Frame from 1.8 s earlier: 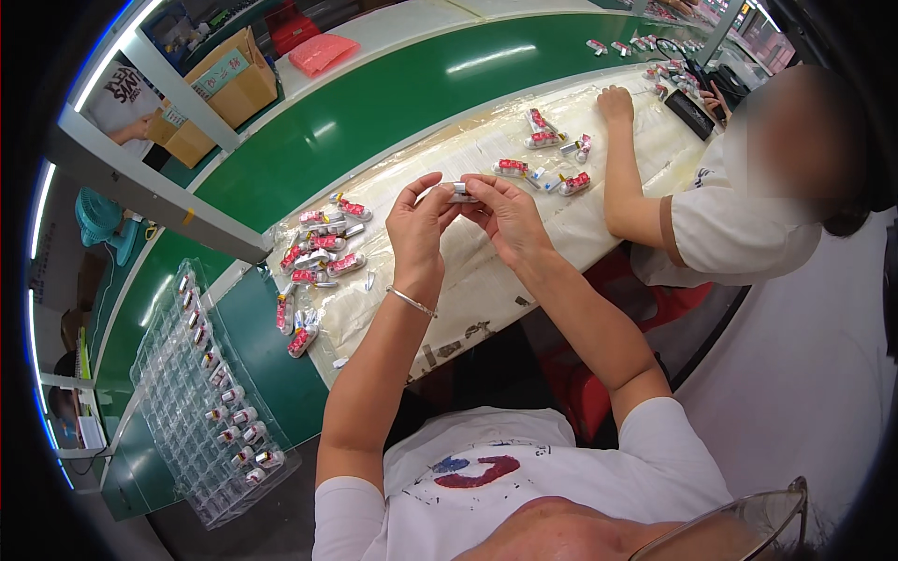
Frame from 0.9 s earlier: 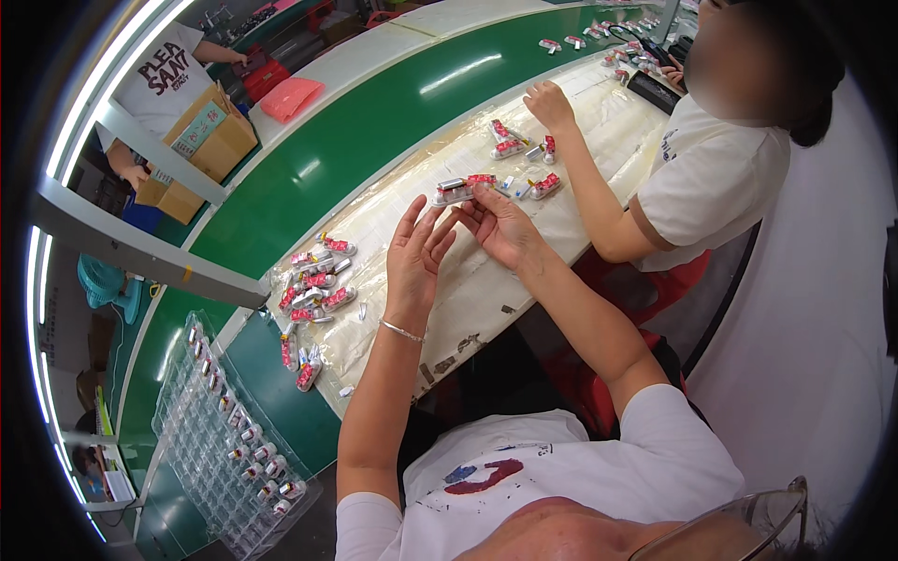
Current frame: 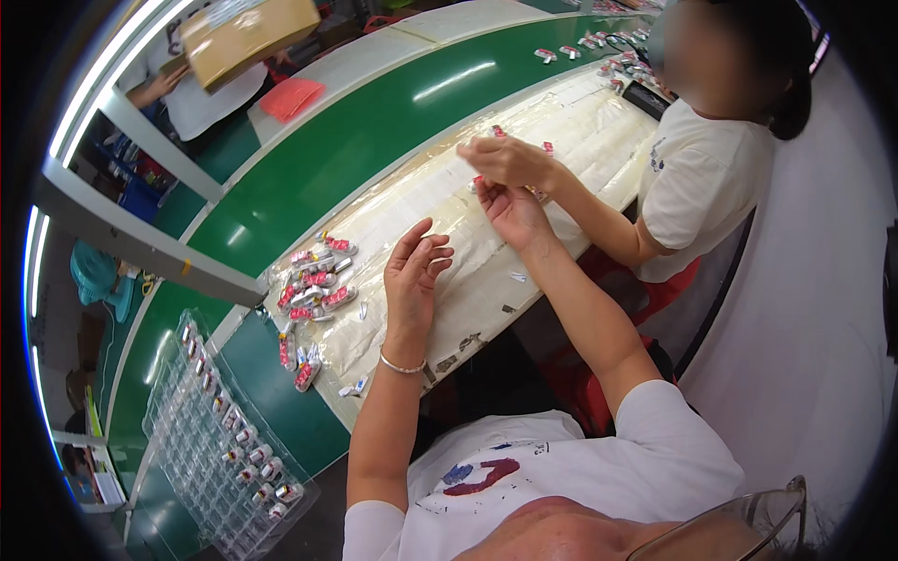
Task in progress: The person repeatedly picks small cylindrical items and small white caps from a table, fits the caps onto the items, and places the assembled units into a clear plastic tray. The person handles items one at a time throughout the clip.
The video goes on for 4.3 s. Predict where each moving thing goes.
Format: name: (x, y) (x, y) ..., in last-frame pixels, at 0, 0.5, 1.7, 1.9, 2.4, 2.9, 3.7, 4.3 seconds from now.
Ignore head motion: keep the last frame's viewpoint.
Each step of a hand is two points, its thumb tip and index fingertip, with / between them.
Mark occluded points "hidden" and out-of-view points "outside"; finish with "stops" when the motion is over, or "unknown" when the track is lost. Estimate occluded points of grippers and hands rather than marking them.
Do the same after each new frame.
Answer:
white and red module with silver battery: (338, 245) (338, 245) (348, 247) (351, 273) (345, 295) (360, 319) (367, 329) (365, 330)
left hand: (427, 242)/(430, 222) (387, 277)/(390, 261) (346, 297)/(345, 279) (330, 298)/(337, 276) (333, 299)/(338, 286) (347, 296)/(363, 287) (357, 302)/(367, 299) (353, 303)/(361, 300)
right hand: (505, 167)/(495, 164) (465, 194)/(449, 191) (357, 257)/(355, 243) (363, 282)/(356, 266) (366, 307)/(353, 282) (369, 287)/(353, 282) (376, 299)/(380, 293) (373, 302)/(375, 298)

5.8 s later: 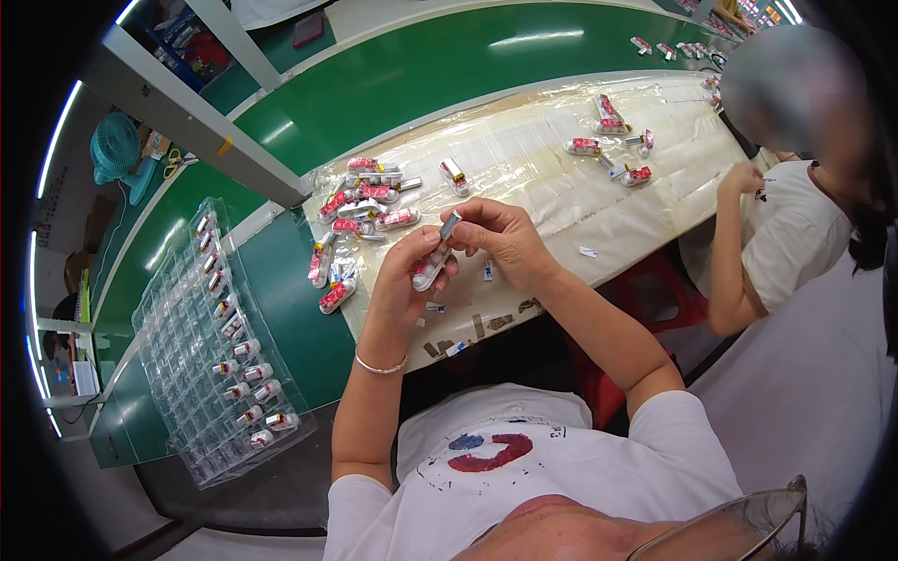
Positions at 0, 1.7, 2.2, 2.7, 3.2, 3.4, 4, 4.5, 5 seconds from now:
white and red module with silver battery: (434, 259) (471, 215) (469, 219) (468, 221) (462, 226) (465, 220) (456, 232) (460, 226) (453, 217)
left hand: (431, 231)/(451, 236) (480, 229)/(469, 205) (480, 229)/(468, 199) (478, 233)/(467, 198) (464, 233)/(458, 202) (450, 234)/(448, 207) (444, 243)/(446, 212) (453, 237)/(451, 206) (445, 233)/(429, 198)
right hand: (456, 230)/(444, 220) (500, 218)/(496, 199) (501, 224)/(490, 201) (498, 228)/(492, 206) (489, 234)/(476, 208) (486, 236)/(482, 193) (473, 248)/(474, 219) (477, 239)/(483, 213) (470, 231)/(468, 192)

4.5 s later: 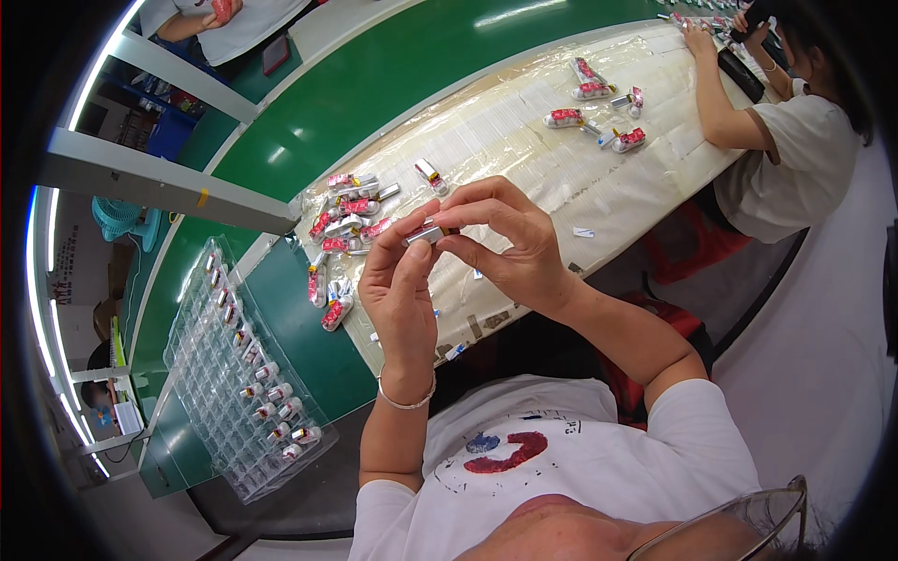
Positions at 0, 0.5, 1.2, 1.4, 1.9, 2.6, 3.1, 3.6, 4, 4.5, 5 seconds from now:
white and red module with silver battery: (431, 175) (431, 175) (431, 175) (431, 175) (431, 175) (431, 175) (431, 175) (431, 175) (431, 175) (408, 173) (243, 358)
white and red module with silver battery: (425, 234) (420, 225) (412, 229) (404, 236) (399, 243) (420, 237) (400, 236) (406, 247) (376, 268) (278, 426) (267, 464)
left hand: (422, 246)/(417, 214) (416, 242)/(394, 210) (408, 241)/(395, 218) (376, 242)/(379, 228) (367, 248)/(378, 228) (390, 240)/(399, 222) (414, 251)/(386, 214) (417, 255)/(390, 221) (358, 263)/(356, 248) (288, 433)/(276, 418) (269, 466)/(262, 458)
right hand: (445, 245)/(442, 219) (440, 237)/(432, 196) (430, 232)/(421, 208) (418, 251)/(413, 214) (409, 258)/(405, 224) (417, 252)/(416, 226) (426, 242)/(416, 212) (430, 250)/(420, 230) (429, 204)/(428, 173) (415, 182)/(402, 161) (253, 359)/(241, 348)

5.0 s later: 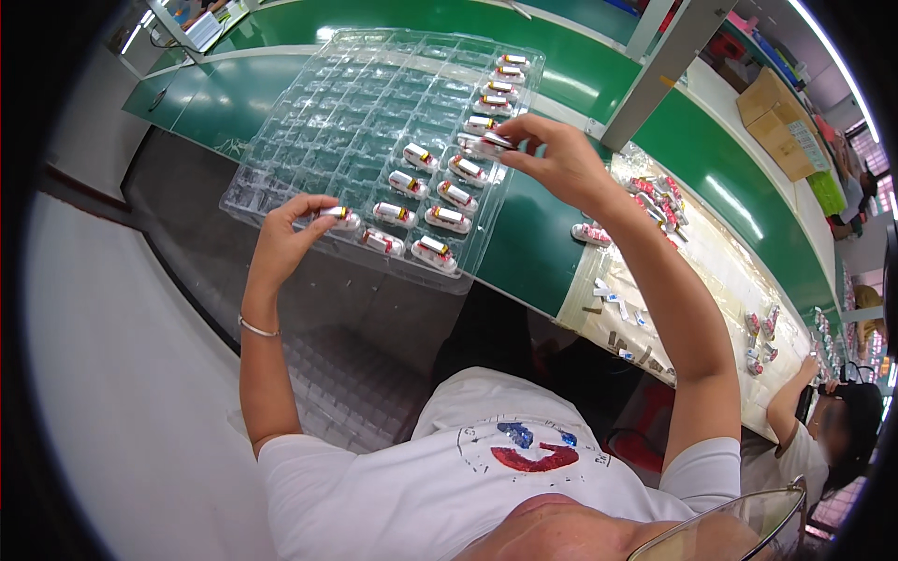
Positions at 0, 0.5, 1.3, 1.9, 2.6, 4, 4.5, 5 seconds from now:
white and red module with silver battery: (494, 143) (425, 134) (448, 134) stops
white and red module with silver battery: (338, 217) (338, 229) (364, 229) stops
white and red module with silver battery: (663, 243) (663, 243) (660, 243) (646, 281) (640, 287) (643, 279) (659, 298) (664, 278)
left hand: (329, 220)/(330, 204) (327, 234)/(332, 220) (568, 280)/(581, 263) (659, 258)/(660, 262) (652, 265)/(650, 263) (651, 257)/(653, 254) (665, 266)/(669, 264) (652, 266)/(656, 255)
right hand: (505, 159)/(501, 137) (427, 137)/(431, 128) (666, 255)/(671, 245) (682, 292)/(688, 275) (672, 284)/(672, 277) (696, 290)/(693, 281) (696, 286)/(688, 269) (693, 285)/(695, 267)

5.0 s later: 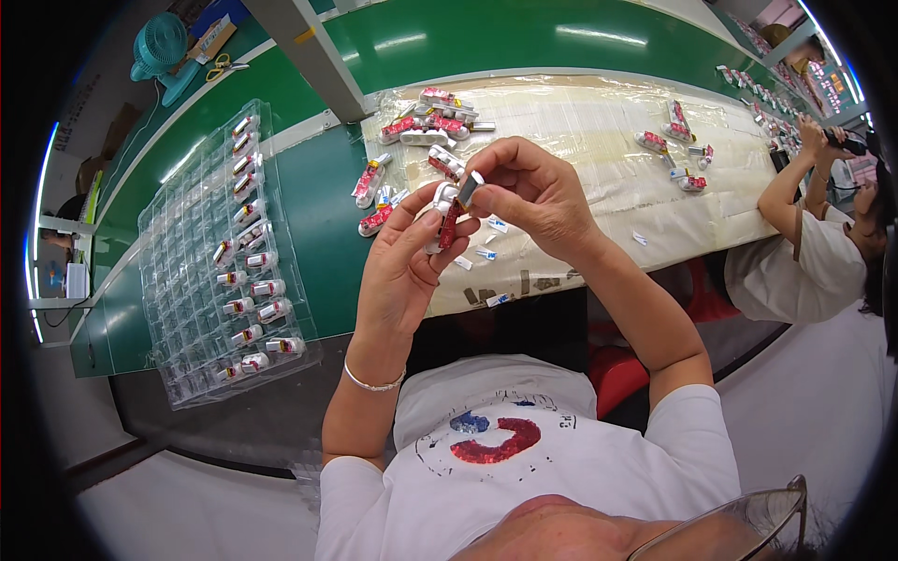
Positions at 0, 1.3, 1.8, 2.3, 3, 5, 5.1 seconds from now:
white and red module with silver battery: (450, 210) (439, 217) (434, 220) (429, 221) (465, 201) (200, 242) (201, 235)
left hand: (429, 211)/(440, 187) (446, 232)/(436, 205) (447, 239)/(433, 206) (433, 230)/(420, 205) (418, 236)/(404, 214) (218, 229)/(212, 223) (214, 230)/(208, 223)
right hand: (480, 195)/(472, 170) (466, 221)/(460, 204) (465, 226)/(455, 203) (451, 233)/(441, 210) (455, 238)/(445, 173) (507, 151)/(500, 129) (506, 149)/(499, 128)

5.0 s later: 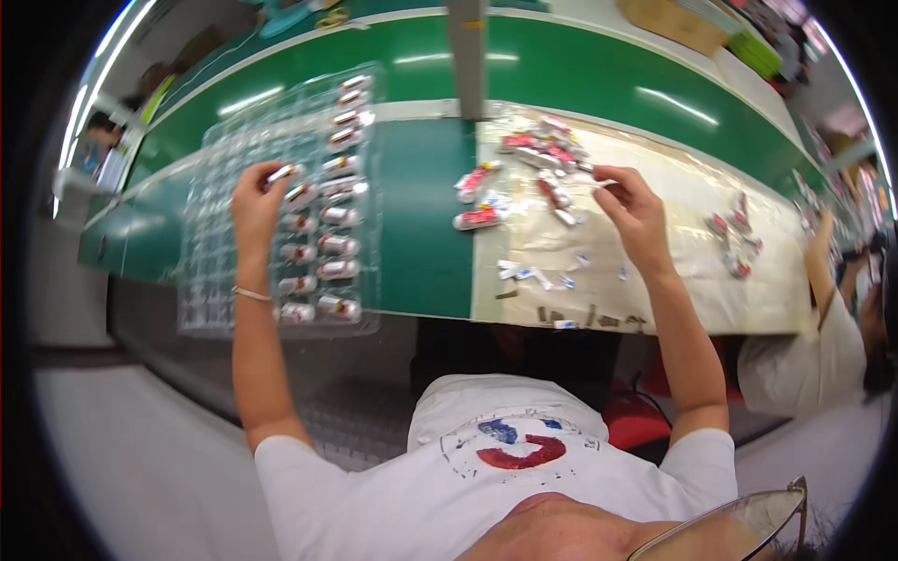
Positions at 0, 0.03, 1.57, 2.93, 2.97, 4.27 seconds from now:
white and red module with silver battery: (283, 174) (285, 168) (328, 169) stops
white and red module with silver battery: (553, 194) (553, 194) (550, 191) (564, 275) (565, 274) (562, 258)
left hand: (296, 171)/(291, 163) (291, 170)/(286, 162) (555, 202)/(554, 181) (560, 247)/(564, 250) (560, 247)/(565, 250) (548, 234)/(561, 235)
right hand: (607, 197)/(606, 176) (606, 195)/(605, 174) (563, 226)/(571, 208) (593, 257)/(599, 257) (594, 256)/(600, 256) (605, 241)/(599, 227)

